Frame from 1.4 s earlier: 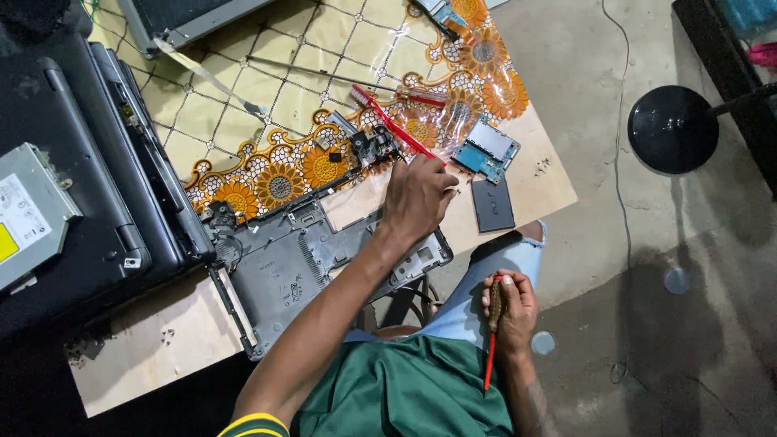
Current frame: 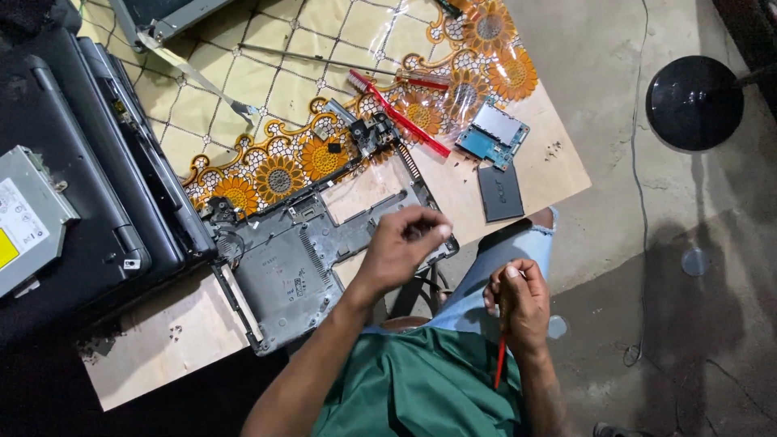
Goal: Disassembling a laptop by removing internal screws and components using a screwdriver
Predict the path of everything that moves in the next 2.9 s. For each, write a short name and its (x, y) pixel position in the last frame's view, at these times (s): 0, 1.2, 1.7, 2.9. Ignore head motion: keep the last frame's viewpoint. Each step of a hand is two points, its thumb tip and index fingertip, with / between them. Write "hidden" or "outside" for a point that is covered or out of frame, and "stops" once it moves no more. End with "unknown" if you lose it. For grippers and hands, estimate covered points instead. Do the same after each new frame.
red screwdriver with brown wrapped grip: (503, 328) hidden (544, 259) hidden
left hand: (445, 234)/(450, 231) (423, 260)/(427, 246) (424, 264)/(428, 228) (423, 256)/(430, 225)
right hand: (514, 269)/(509, 266) (450, 263)/(447, 258) (455, 240)/(444, 236) (445, 230)/(438, 229)

